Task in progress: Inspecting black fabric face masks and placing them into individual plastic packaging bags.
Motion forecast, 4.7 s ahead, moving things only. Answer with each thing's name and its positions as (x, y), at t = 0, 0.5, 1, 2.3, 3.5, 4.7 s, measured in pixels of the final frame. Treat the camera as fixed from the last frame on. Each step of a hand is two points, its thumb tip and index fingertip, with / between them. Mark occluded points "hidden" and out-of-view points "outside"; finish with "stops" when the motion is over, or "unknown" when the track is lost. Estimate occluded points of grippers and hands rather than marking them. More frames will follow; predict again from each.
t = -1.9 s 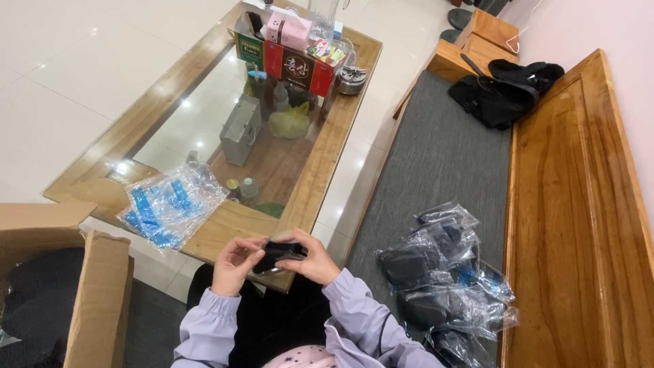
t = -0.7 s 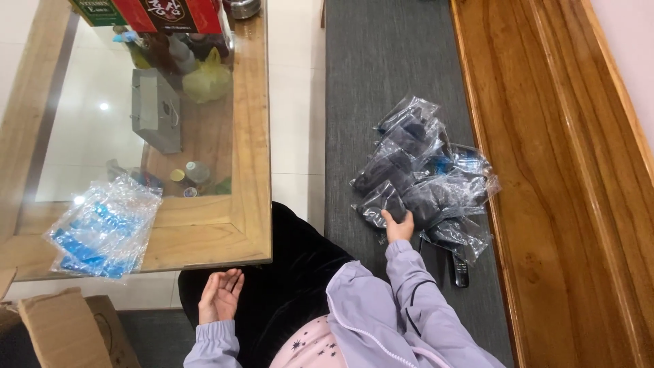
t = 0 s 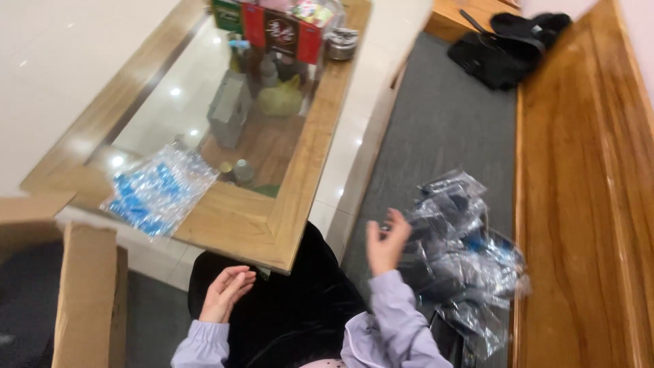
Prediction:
stack of black fabric masks: hidden outside (40, 345) hidden (265, 229) (239, 223)
left hand: (243, 275)/(248, 270) outside (43, 324)/outside unknown
right hand: (373, 224)/(391, 210) (273, 214)/(267, 211) (276, 212)/(270, 212) (273, 220)/(269, 206) (274, 234)/(267, 215) (269, 223)/(267, 207)

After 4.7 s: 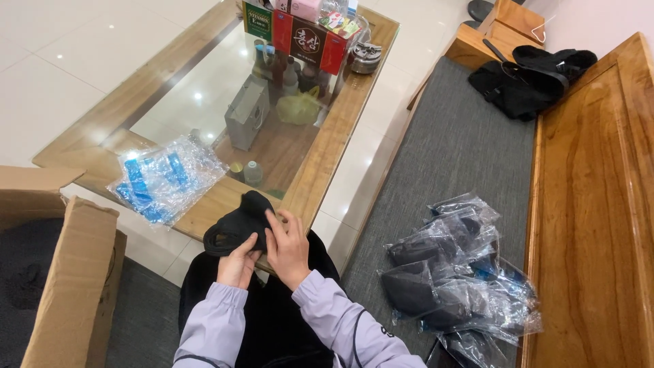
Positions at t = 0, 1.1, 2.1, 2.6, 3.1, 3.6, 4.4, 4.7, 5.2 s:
stack of black fabric masks: (238, 227) (228, 229) (229, 234) (225, 243) (223, 247) (227, 245) stops
black fabric mask: hidden hidden hidden hidden (240, 227) (268, 214) (285, 206) stops
left hand: (257, 234)/(245, 225) (248, 237)/(233, 229) (247, 244)/(235, 230) (249, 252)/(237, 239) stops
right hand: (269, 229)/(268, 212) (299, 213)/(302, 209) (297, 220)/(295, 209) (256, 240)/(260, 218) (253, 243)/(252, 241) (288, 221)/(291, 219) (291, 225)/(293, 212) (293, 224)/(295, 211) (271, 230)/(272, 213)

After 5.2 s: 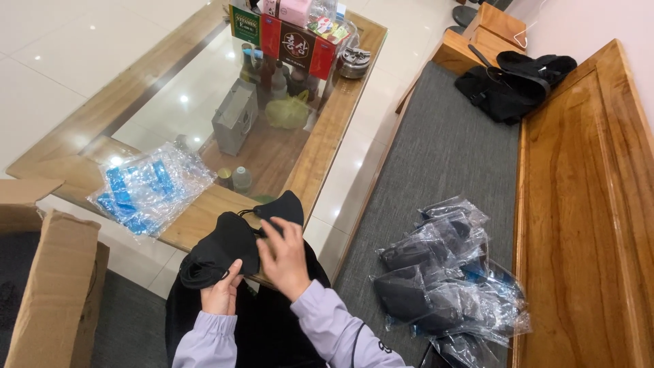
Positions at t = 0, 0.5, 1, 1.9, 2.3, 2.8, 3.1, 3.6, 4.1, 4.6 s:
black fabric mask: hidden hidden (233, 236) (276, 217) (275, 217) (278, 214) (278, 214) (278, 214) (278, 214) hidden
black fabric mask: hidden hidden hidden hidden hidden hidden hidden (226, 242) (247, 231) (271, 223)
right hand: (263, 239)/(264, 221) (249, 254)/(248, 234) (253, 248)/(254, 244) (292, 225)/(298, 217) (291, 225)/(293, 215) (272, 233)/(274, 219) (247, 255)/(251, 231) (244, 256)/(245, 254) (270, 236)/(274, 234) (289, 228)/(293, 224)

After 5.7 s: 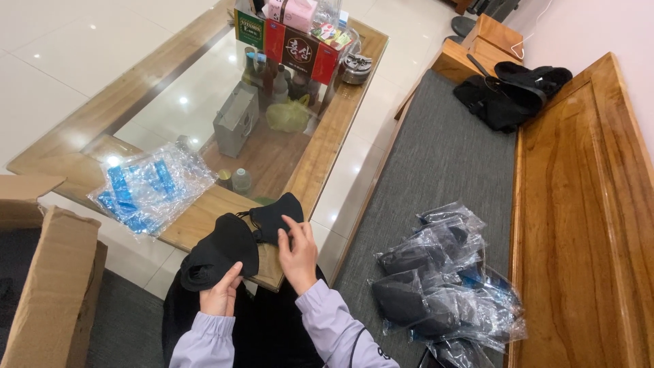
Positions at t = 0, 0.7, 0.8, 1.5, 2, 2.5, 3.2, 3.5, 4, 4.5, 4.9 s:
black fabric mask: hidden (233, 240) (233, 239) (258, 227) (276, 222) (276, 220) stops
right hand: (281, 231)/(282, 218) (247, 256)/(246, 240) (245, 256)/(243, 250) (277, 232)/(281, 229) (291, 227)/(296, 220) (290, 228)/(300, 210) (291, 227)/(295, 213) (263, 241)/(265, 223) (248, 255)/(250, 234) stops

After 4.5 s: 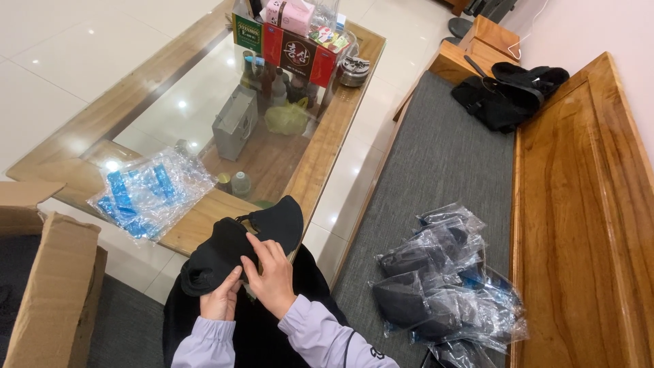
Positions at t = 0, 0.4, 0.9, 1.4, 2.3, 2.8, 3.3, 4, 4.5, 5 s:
black fabric mask: hidden hidden (231, 242) (234, 241) (270, 228) (276, 223) (275, 224) (281, 222) stops
right hand: (245, 257)/(248, 235) (246, 255)/(250, 237) (246, 256)/(246, 245) (247, 255)/(249, 252) (287, 232)/(291, 230) (289, 232)/(294, 219) (288, 232)/(291, 222) (252, 257)/(252, 238) (250, 257)/(253, 244) (248, 255)/(252, 243)

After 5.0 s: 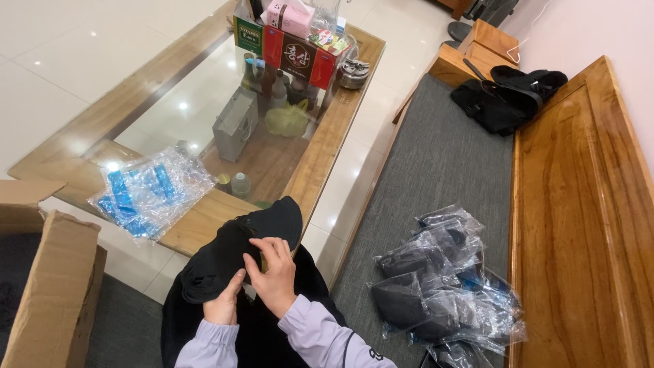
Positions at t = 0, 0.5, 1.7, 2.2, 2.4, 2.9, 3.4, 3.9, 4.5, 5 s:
stack of black fabric masks: (215, 265) (217, 266) (220, 265) (217, 266) (212, 270) (208, 266) (224, 265) (231, 265) (227, 270) (219, 270)
black fabric mask: (234, 244) (249, 236) (270, 223) (270, 223) (270, 223) hidden hidden hidden hidden hidden
black fabric mask: hidden hidden hidden (236, 243) (230, 251) (269, 226) (274, 223) (279, 217) stops
black fabric mask: hidden hidden hidden hidden hidden hidden hidden hidden (245, 253) (243, 237)
left hand: (243, 273)/(227, 257) (245, 275)/(229, 254) (254, 261)/(235, 248) (249, 268)/(234, 252) (248, 268)/(232, 254) (231, 269)/(215, 259) (249, 271)/(229, 258) (259, 268)/(237, 256) (251, 273)/(238, 258) (242, 273)/(225, 257)
right hand: (247, 254)/(251, 242) (250, 251)/(254, 256) (257, 248)/(265, 227) (245, 257)/(257, 248) (251, 260)/(251, 256) (291, 229)/(293, 227) (288, 232)/(292, 222) (265, 236)/(271, 220) (250, 253)/(257, 249) (266, 244)/(268, 247)

